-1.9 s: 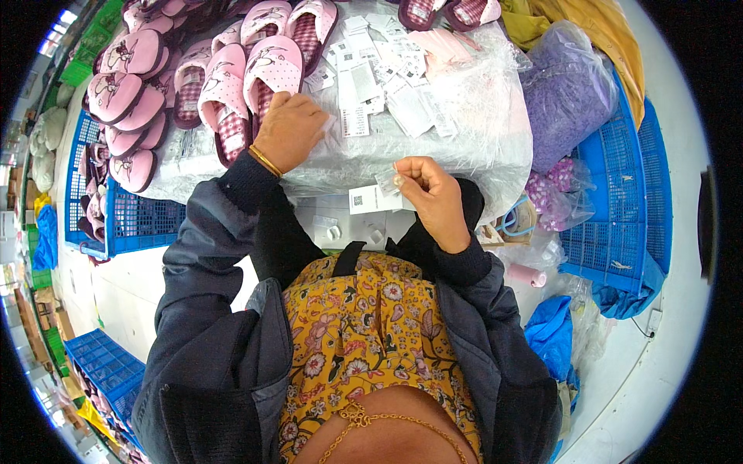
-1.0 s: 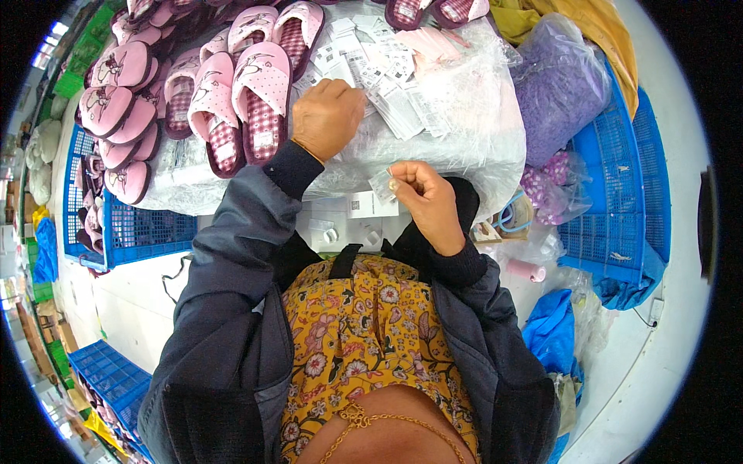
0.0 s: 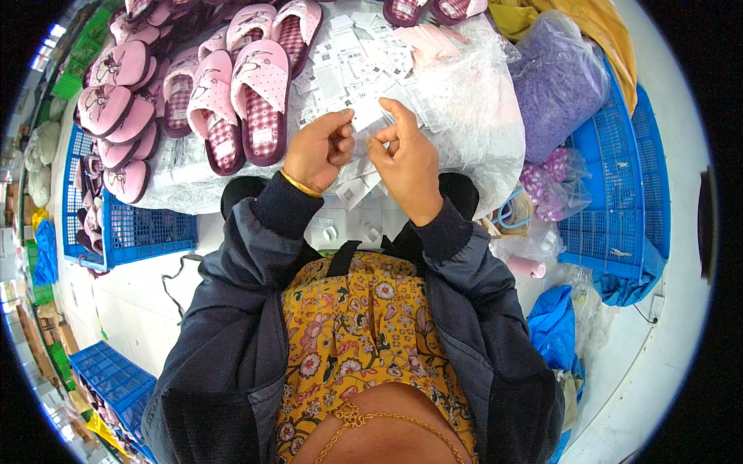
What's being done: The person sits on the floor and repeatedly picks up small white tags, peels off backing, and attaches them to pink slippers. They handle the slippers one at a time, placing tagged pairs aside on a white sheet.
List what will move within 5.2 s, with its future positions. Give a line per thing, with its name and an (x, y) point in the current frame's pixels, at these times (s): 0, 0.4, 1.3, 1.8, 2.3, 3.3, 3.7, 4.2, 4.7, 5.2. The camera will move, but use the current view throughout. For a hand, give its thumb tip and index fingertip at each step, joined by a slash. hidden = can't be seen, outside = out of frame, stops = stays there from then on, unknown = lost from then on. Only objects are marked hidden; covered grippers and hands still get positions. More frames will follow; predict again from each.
pink slipper with plaid insole: (261, 102) (261, 102) (261, 102) (261, 102) (261, 102) (270, 89) stops
pink and white hang tag: (360, 189) (357, 185) (358, 184) (348, 197) (330, 195) (261, 201) (279, 203) stops
small white printed label: (367, 114) (369, 130) (372, 174) (357, 183) hidden hidden hidden hidden hidden hidden
left hand: (346, 112)/(344, 121) (349, 122)/(363, 119) (362, 142)/(370, 137) (358, 153)/(358, 160) (329, 160)/(333, 158) (250, 101)/(250, 95) (251, 104)/(259, 100) (254, 106)/(263, 101) (256, 105)/(264, 99) (258, 103)/(264, 95)
right hand: (375, 142)/(383, 108) (374, 146)/(378, 129) (376, 151)/(385, 131) (365, 174)/(369, 159) (337, 173)/(338, 166) (258, 121)/(266, 109) (266, 122)/(275, 106) (269, 119)/(279, 105) (263, 113)/(276, 103) (261, 112)/(278, 101)

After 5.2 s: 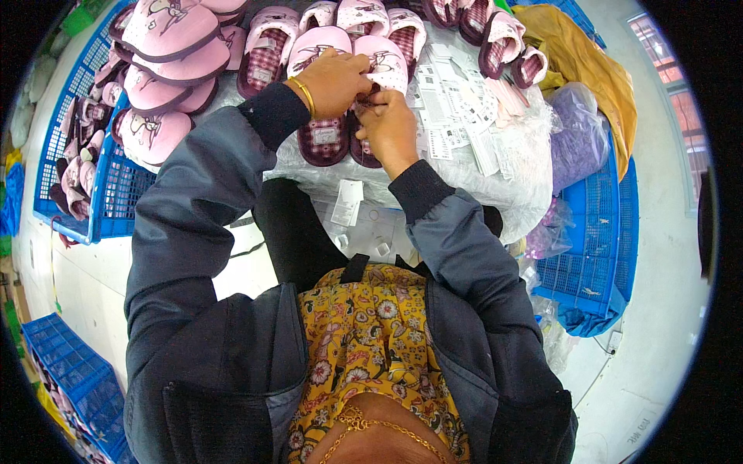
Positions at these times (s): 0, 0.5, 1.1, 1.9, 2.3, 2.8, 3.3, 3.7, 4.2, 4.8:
pink slipper with plaid insole: (322, 123) (322, 123) (324, 129) (325, 97) (325, 98) (324, 98) (326, 108) (328, 114) (326, 117) (324, 92)
pink and white hang tag: (346, 203) (348, 202) (344, 196) (350, 201) (350, 200) (350, 200) (351, 198) (350, 199) (340, 196) (359, 167)
left hand: (353, 96)/(361, 91) (357, 98)/(362, 88) (339, 89)/(358, 74) (331, 98)/(349, 91) (332, 97)/(348, 91) (335, 100)/(345, 93) (334, 93)/(346, 81) (328, 86)/(341, 75) (329, 85)/(337, 74) (341, 88)/(338, 82)
right hand: (357, 108)/(373, 103) (361, 110)/(371, 103) (357, 98)/(355, 95) (349, 122)/(362, 103) (355, 118)/(363, 99) (352, 112)/(355, 95) (354, 108)/(358, 94) (374, 154)/(388, 147) (357, 182)/(374, 175) (394, 129)/(388, 118)

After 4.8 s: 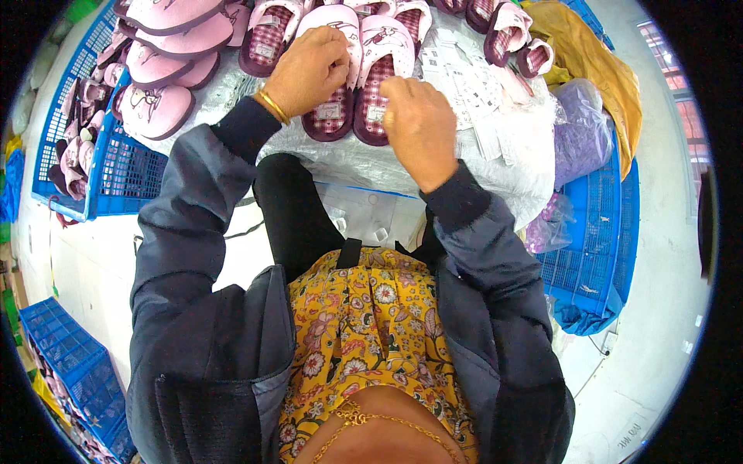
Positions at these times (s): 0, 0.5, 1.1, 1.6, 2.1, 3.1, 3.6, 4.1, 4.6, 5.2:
pink slipper with plaid insole: (330, 75) (330, 75) (330, 75) (330, 75) (330, 75) (330, 75) (323, 65) (424, 11) hidden hidden
pink slipper with plaid insole: (382, 72) (382, 72) (382, 72) (382, 72) (382, 72) (382, 72) (382, 59) (450, 21) hidden hidden
pink slipper with plaid insole: (369, 6) (369, 6) (369, 6) (369, 6) (369, 6) (369, 6) (369, 6) (369, 6) (369, 6) (374, 26)
pink slipper with plaid insole: (412, 22) (412, 22) (412, 22) (412, 22) (412, 22) (412, 22) (412, 22) (412, 22) (401, 29) (413, 41)
pink and white hang tag: (359, 145) (378, 119) (379, 129) (380, 129) (383, 131) (376, 127) hidden hidden hidden hidden
left hand: (342, 65)/(340, 60) (329, 63)/(333, 66) (345, 93)/(351, 89) (360, 102)/(362, 96) (362, 105)/(363, 98) (364, 102)/(366, 99) (301, 89)/(301, 83) (283, 96)/(282, 91) (308, 85)/(309, 77) (361, 14)/(368, 2)
right hand: (395, 106)/(389, 95) (386, 119)/(388, 103) (379, 111)/(373, 99) (380, 106)/(380, 102) (382, 108)/(380, 101) (372, 111)/(377, 106) (332, 78)/(356, 45) (469, 13)/(476, 13) (409, 10)/(413, 4) (390, 26)/(402, 14)

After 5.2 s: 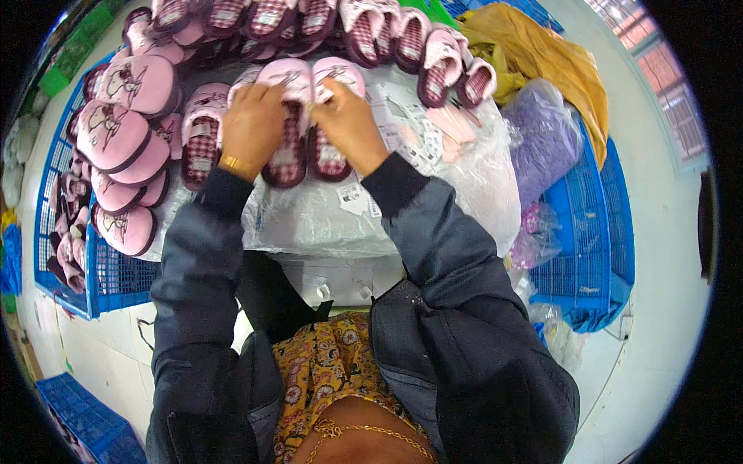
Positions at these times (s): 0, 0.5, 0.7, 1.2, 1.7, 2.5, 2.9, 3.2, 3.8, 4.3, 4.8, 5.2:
pink slipper with plaid insole: (287, 121) (275, 198) (278, 199) (283, 199) (293, 192) (303, 203) stops
pink slipper with plaid insole: (334, 118) (322, 197) stops
pink and white hang tag: hidden hidden hidden hidden hidden (443, 221) (484, 182) (479, 192) (478, 193) (476, 192) (506, 210) (488, 209)
left hand: (279, 104)/(282, 89) (258, 200)/(245, 175) (253, 206)/(239, 184) (258, 212)/(246, 190) (285, 213)/(277, 190) (436, 205)/(431, 208) (481, 180)/(479, 182) (477, 190)/(474, 190) (475, 194)/(467, 189) (474, 193)/(467, 189) (504, 211)/(497, 205) (486, 210)/(478, 202)
right hand: (309, 109)/(322, 88) (344, 172)/(348, 149) (439, 120)/(441, 113) (439, 128)/(445, 126) (441, 126)/(439, 130) (467, 235)/(473, 227) (444, 239)/(442, 234) (442, 243)/(443, 240) (445, 268)/(451, 264) (457, 265)/(461, 255) (469, 265)/(470, 258) (461, 310)/(470, 308)

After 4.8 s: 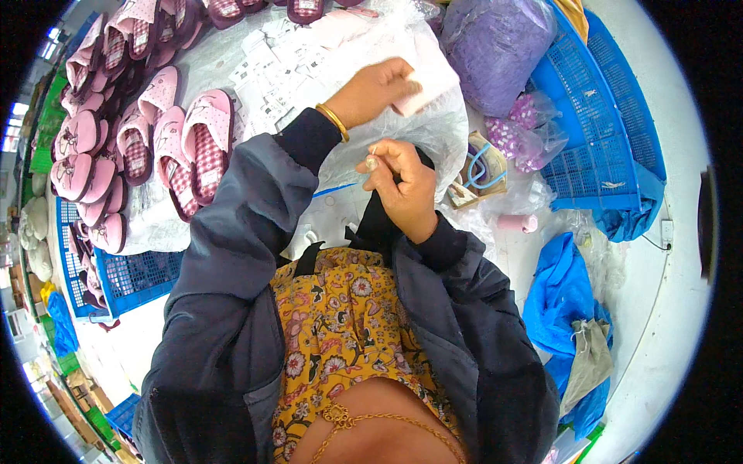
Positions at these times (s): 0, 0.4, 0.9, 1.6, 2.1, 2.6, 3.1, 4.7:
pink and white hang tag: (425, 88) (416, 97) (408, 93) (402, 100) (400, 105) (401, 107) (365, 172) hidden
thin plastic tag string: (371, 165) hidden hidden (399, 185) (399, 192) (398, 194) (395, 206) hidden
left hand: (418, 89)/(414, 87) (411, 98)/(404, 95) (401, 91)/(401, 92) (381, 101)/(388, 102) (379, 110)/(386, 108) (381, 114)/(387, 111) (369, 159)/(377, 153) (278, 139)/(266, 131)
right hand: (372, 162)/(372, 154) (349, 219)/(346, 212) (351, 238)/(350, 229) (401, 141)/(403, 129) (400, 144)/(404, 132) (402, 146)/(404, 132) (393, 167)/(399, 164) (332, 176)/(327, 156)

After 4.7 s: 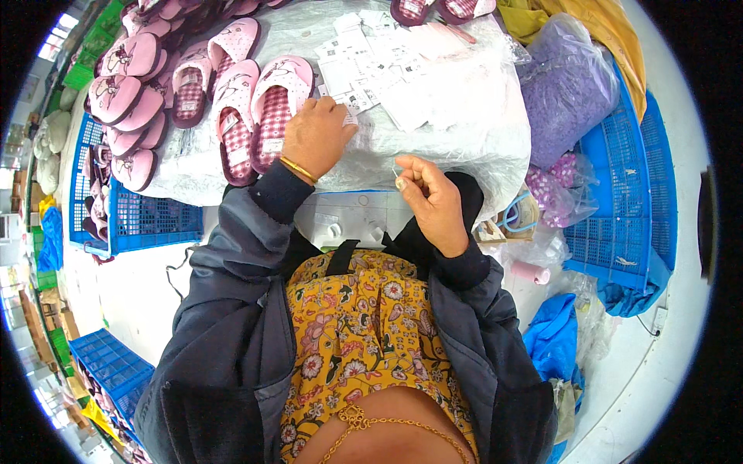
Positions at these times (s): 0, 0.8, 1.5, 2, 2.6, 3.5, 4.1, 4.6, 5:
pink and white hang tag: hidden (389, 228) (363, 214) hidden hidden hidden hidden (374, 226) hidden
small white printed label: (345, 104) (339, 115) (337, 173) (343, 187) (356, 203) (354, 210) (347, 191) (351, 181) (345, 196)
left hand: (350, 128)/(340, 116) (319, 152)/(326, 145) (333, 182)/(338, 174) (341, 199)/(342, 194) (340, 182)/(343, 171) (358, 182)/(357, 185) (348, 174)/(344, 179) (352, 181)/(344, 181) (348, 180)/(353, 183)
right hand: (400, 183)/(400, 162) (400, 173)/(398, 167) (355, 178)/(354, 174) (357, 182)/(356, 172) (376, 176)/(377, 166) (368, 172)/(369, 162) (372, 174)/(372, 161) (369, 179)/(370, 163) (365, 188)/(366, 180)

